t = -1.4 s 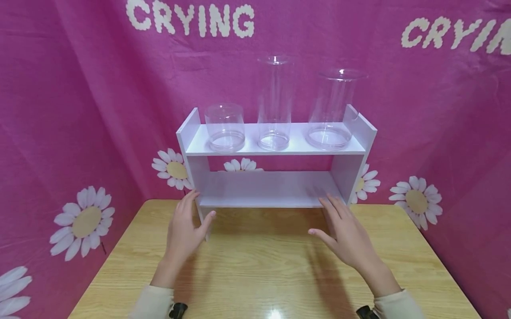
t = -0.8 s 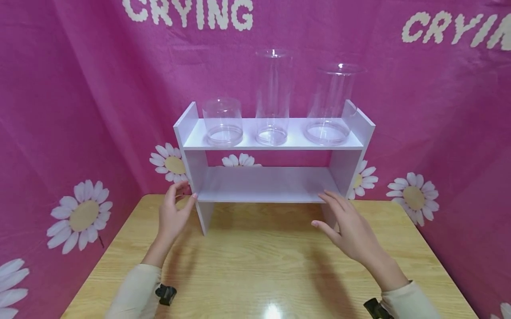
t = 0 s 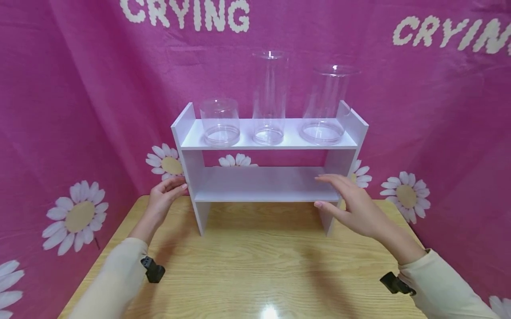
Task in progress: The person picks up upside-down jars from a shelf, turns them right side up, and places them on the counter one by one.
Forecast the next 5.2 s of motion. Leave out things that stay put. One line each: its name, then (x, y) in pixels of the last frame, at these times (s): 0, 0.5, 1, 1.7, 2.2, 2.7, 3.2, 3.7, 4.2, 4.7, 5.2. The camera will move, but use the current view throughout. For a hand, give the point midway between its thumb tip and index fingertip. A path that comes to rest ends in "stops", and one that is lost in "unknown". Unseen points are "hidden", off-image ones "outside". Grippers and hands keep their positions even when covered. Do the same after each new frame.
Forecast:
large wide clear plastic jar: (327, 105) (327, 105) (327, 105) (327, 105) (327, 105) (327, 105) (328, 104) (329, 104) (328, 108) (328, 130) (323, 159)
right hand: (317, 191) (322, 175) (325, 156) (343, 97) (352, 71) (350, 70) (344, 79) (336, 81) (336, 81) (337, 107) (333, 138)

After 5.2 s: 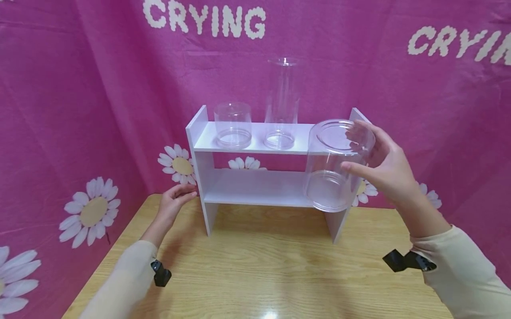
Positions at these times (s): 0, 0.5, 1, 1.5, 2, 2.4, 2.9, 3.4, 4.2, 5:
large wide clear plastic jar: (335, 165) (323, 197) (311, 219) (293, 234) (280, 239) (277, 241) (277, 242) (267, 235) (268, 239) (272, 240)
left hand: (202, 189) (204, 212) (229, 231) (257, 242) (270, 241) (273, 245) (271, 247) (257, 239) (260, 237) (263, 236)
right hand: (346, 144) (332, 177) (321, 197) (305, 208) (292, 212) (289, 214) (289, 216) (296, 217) (269, 239) (273, 240)

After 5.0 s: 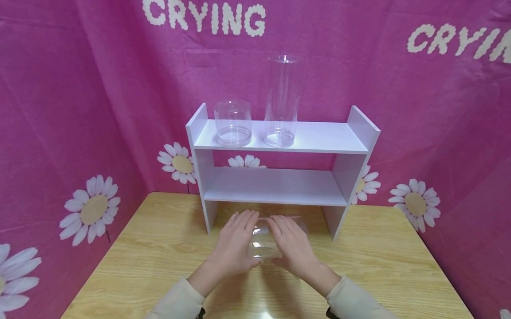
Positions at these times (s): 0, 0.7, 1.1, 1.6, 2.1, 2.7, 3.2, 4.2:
large wide clear plastic jar: (271, 237) (287, 244) (298, 249) (309, 252) (317, 250) (320, 248) stops
left hand: (263, 233) (235, 210) (214, 195) (203, 184) stops
right hand: (273, 238) (293, 240) (304, 242) (314, 245) (323, 246) (326, 247) (328, 247) (340, 223)

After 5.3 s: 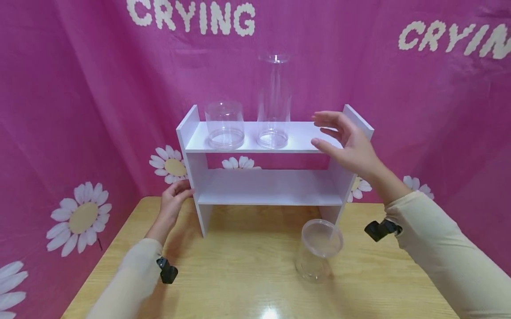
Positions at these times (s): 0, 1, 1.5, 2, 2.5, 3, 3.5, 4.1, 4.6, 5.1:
tall narrow clear plastic jar: (274, 102) (274, 102) (274, 101) (275, 104) (285, 122) (289, 159) (289, 184) (281, 205) (275, 209) (273, 212)
left hand: (199, 184) (199, 184) (199, 185) (200, 185) (199, 185) (198, 189) (203, 199) (249, 210) (265, 225) (263, 228)
right hand: (314, 131) (282, 85) (277, 72) (280, 70) (291, 87) (295, 127) (297, 155) (290, 175) (290, 178) (294, 183)

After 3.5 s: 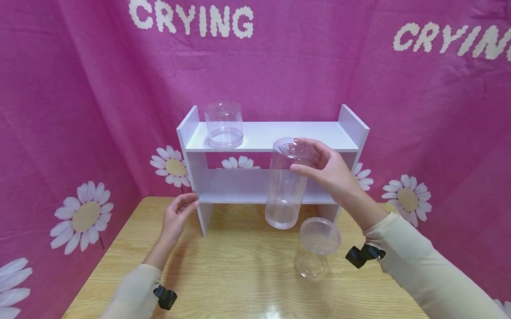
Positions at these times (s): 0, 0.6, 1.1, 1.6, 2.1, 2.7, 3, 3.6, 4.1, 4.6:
tall narrow clear plastic jar: (287, 183) (279, 203) (273, 207) (272, 210) (259, 205) (252, 204) (259, 211) (265, 220) stops
left hand: (203, 197) (248, 208) (263, 222) (262, 225) (243, 217) (235, 211) (239, 212) (245, 221) (243, 218) (201, 191)
right hand: (294, 154) (287, 174) (287, 176) (292, 181) (288, 191) (276, 198) (272, 202) (259, 221) (263, 219) (264, 221)

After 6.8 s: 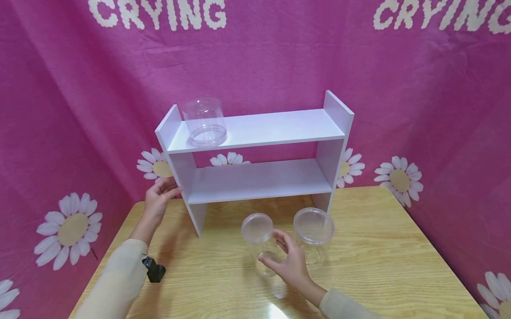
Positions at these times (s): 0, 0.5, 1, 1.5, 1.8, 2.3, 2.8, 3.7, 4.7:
short clear plastic jar: (205, 122) (205, 122) (205, 122) (205, 122) (205, 122) (205, 122) (205, 122) (205, 121) (199, 137)
right hand: (268, 240) (270, 239) (274, 237) (276, 230) (275, 215) (257, 178) (234, 141) (213, 105) (203, 122)

